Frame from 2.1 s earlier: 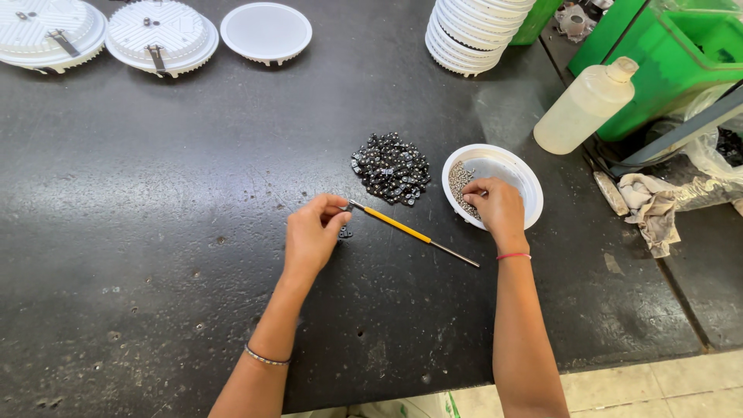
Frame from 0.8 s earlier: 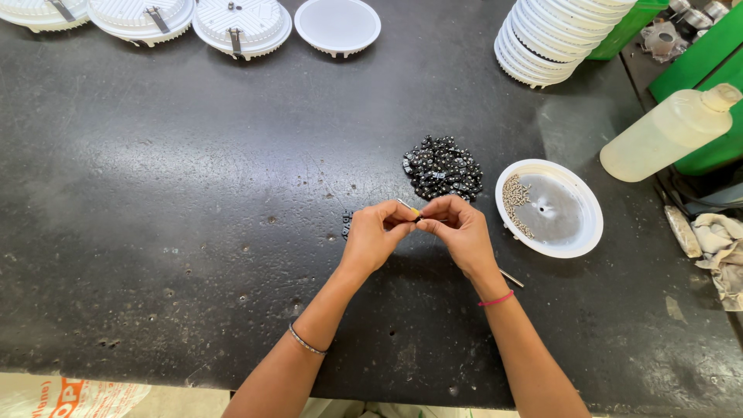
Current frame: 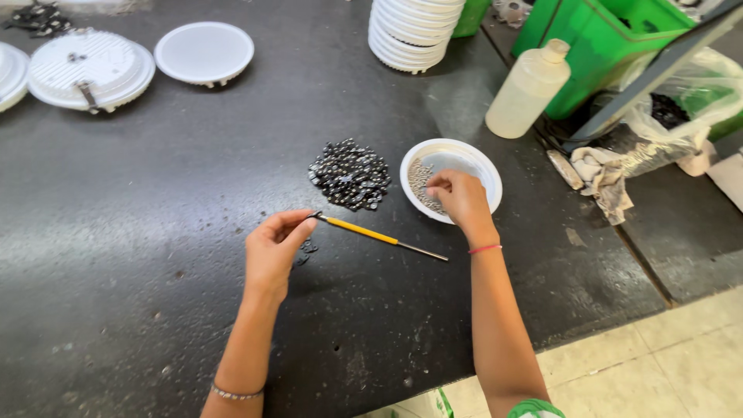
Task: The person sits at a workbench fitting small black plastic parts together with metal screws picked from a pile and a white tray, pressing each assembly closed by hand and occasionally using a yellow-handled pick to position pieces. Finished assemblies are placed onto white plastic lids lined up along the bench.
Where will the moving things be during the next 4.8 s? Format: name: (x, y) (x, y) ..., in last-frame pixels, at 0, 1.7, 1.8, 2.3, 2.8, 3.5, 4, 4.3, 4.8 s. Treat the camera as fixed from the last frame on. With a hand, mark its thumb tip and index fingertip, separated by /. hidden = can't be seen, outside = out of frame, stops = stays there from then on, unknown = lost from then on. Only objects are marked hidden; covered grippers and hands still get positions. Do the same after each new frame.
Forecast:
small black plastic part: (316, 215) hidden hidden (290, 227) (321, 222) (343, 224) (344, 230) (347, 229) hidden
left hand: (308, 225)/(306, 214) (305, 213)/(304, 212) (297, 212)/(296, 210) (287, 229)/(291, 223) (314, 231)/(314, 223) (340, 229)/(337, 227) (338, 235)/(334, 231) (341, 235)/(336, 231) (261, 217)/(258, 212)
right hand: (426, 193)/(428, 185) (376, 188)/(376, 180) (349, 204)/(351, 195) (320, 238)/(319, 232) (339, 226)/(339, 220) (350, 226)/(350, 222) (356, 230)/(349, 224) (355, 230)/(349, 226) (402, 175)/(403, 165)

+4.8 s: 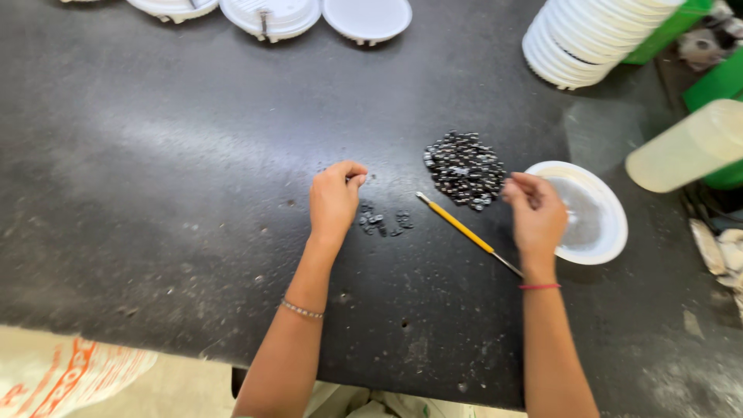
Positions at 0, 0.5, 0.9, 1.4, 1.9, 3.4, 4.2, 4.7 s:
small black plastic part: hidden hidden (369, 211) (388, 191) (424, 204) hidden (367, 187) (374, 182)
left hand: (362, 175)/(361, 170) (369, 206)/(355, 205) (367, 209)/(357, 207) (387, 194)/(381, 186) (419, 210)/(421, 200) (415, 207)/(411, 203) (385, 182)/(390, 180) (379, 180)/(375, 179)
right hand: (510, 183)/(515, 174) (596, 188)/(600, 179) (558, 206)/(562, 200) (540, 205)/(544, 202) (495, 190)/(494, 189) (404, 202)/(401, 199) (501, 214)/(503, 194) (502, 199)/(506, 200)

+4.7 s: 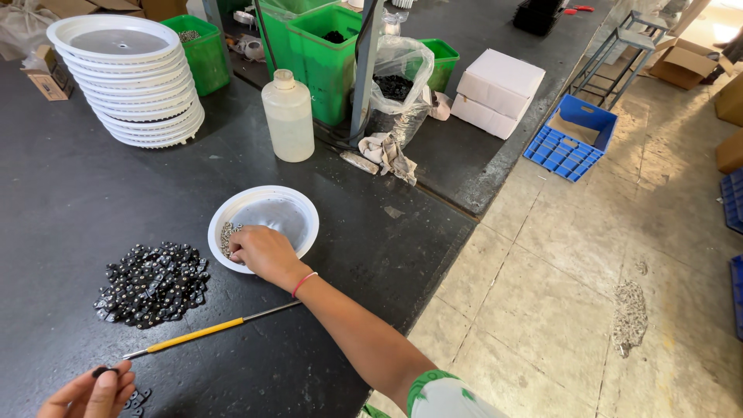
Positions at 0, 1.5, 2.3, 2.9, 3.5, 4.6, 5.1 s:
small black plastic part: (102, 372) (115, 375) (176, 328) (176, 331) (187, 330) hidden hidden
left hand: (105, 364)/(101, 367) (118, 367)/(108, 367) (175, 342)/(173, 339) (176, 341)/(171, 338) (184, 342)/(178, 339) (76, 379)/(68, 373) (116, 396)/(100, 403)
right hand: (230, 258)/(235, 254) (147, 361)/(142, 355) (185, 323)/(184, 318) (186, 326)/(179, 317) (196, 327)/(188, 322) (219, 239)/(211, 225) (243, 197)/(247, 206)

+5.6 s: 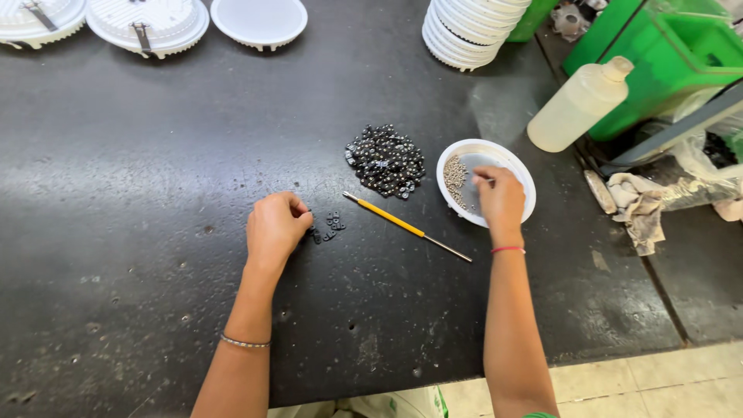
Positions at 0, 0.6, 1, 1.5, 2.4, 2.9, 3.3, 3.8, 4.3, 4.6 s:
small black plastic part: hidden (333, 198) (348, 202) (356, 200) (368, 206) (370, 209) (370, 206) (351, 196) (354, 192) (364, 197)
left hand: (306, 215)/(301, 212) (330, 201)/(326, 193) (343, 207)/(343, 196) (350, 206)/(350, 195) (361, 211)/(361, 203) (361, 213)/(364, 204) (364, 212)/(363, 202) (344, 196)/(341, 190) (352, 199)/(353, 187) (362, 205)/(359, 198)
right hand: (477, 180)/(477, 171) (451, 189)/(452, 179) (455, 184)/(457, 178) (402, 190)/(400, 179) (373, 210)/(377, 203) (377, 210)/(376, 204) (381, 210)/(380, 198) (481, 194)/(483, 187) (477, 189)/(480, 186) (397, 195)/(400, 191)

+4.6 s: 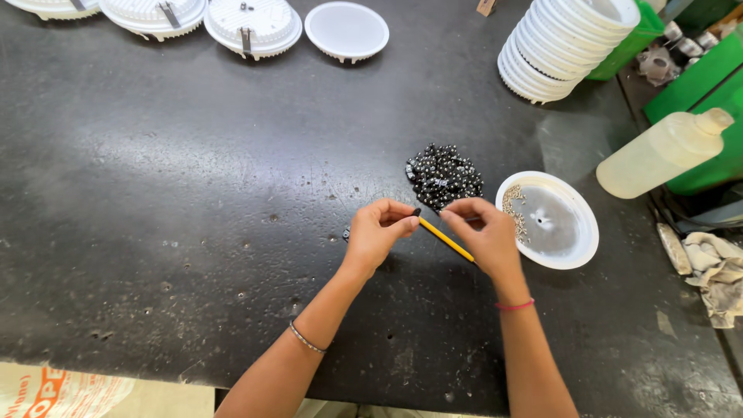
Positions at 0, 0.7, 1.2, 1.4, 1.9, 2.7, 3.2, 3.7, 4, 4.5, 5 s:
small black plastic part: (417, 212) (422, 221) (425, 226) hidden hidden hidden hidden hidden hidden hidden hidden
small black plastic part: hidden hidden hidden hidden hidden (391, 211) (400, 216) (400, 215) (407, 211) (416, 217) (419, 221)
left hand: (414, 220)/(411, 213) (420, 228)/(415, 222) (425, 236)/(419, 227) (400, 217)/(394, 202) (349, 200)/(346, 194) (388, 216)/(384, 207) (397, 222)/(396, 213) (397, 220)/(396, 211) (402, 218)/(402, 206) (411, 220)/(409, 213) (412, 226)/(414, 218)
right hand: (451, 216)/(454, 212) (431, 224)/(432, 218) (432, 226)/(429, 223) (447, 216)/(447, 209) (494, 191)/(495, 184) (510, 218)/(511, 206) (505, 217)/(503, 207) (508, 214)/(507, 206) (475, 205)/(479, 201) (423, 222)/(428, 217) (422, 224)/(432, 220)

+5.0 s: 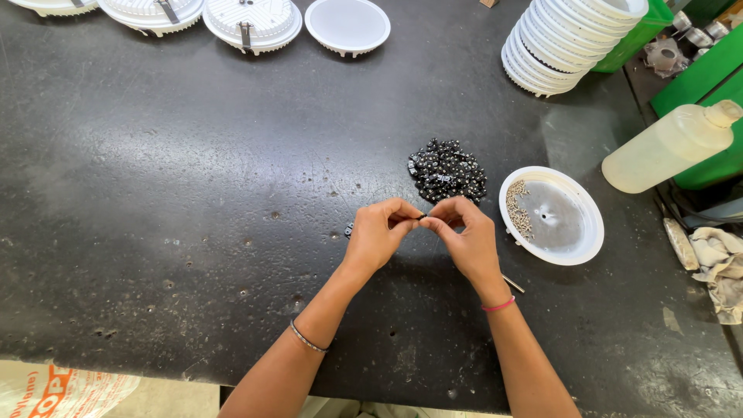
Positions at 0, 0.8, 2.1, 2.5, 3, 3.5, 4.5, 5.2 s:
small black plastic part: (421, 217) (429, 218) (404, 191) (402, 190) (403, 192) (409, 193) (428, 209) (426, 219)
left hand: (415, 221)/(417, 214) (422, 222)/(422, 214) (400, 195)/(409, 191) (399, 195)/(407, 190) (399, 195)/(406, 190) (404, 198)/(412, 191) (419, 212)/(421, 211) (420, 223)/(420, 218)
right hand: (425, 220)/(435, 216) (438, 220)/(430, 214) (516, 218)/(518, 217) (514, 223)/(517, 209) (513, 215)/(515, 206) (521, 194)/(525, 190) (433, 215)/(437, 210) (430, 221)/(431, 213)

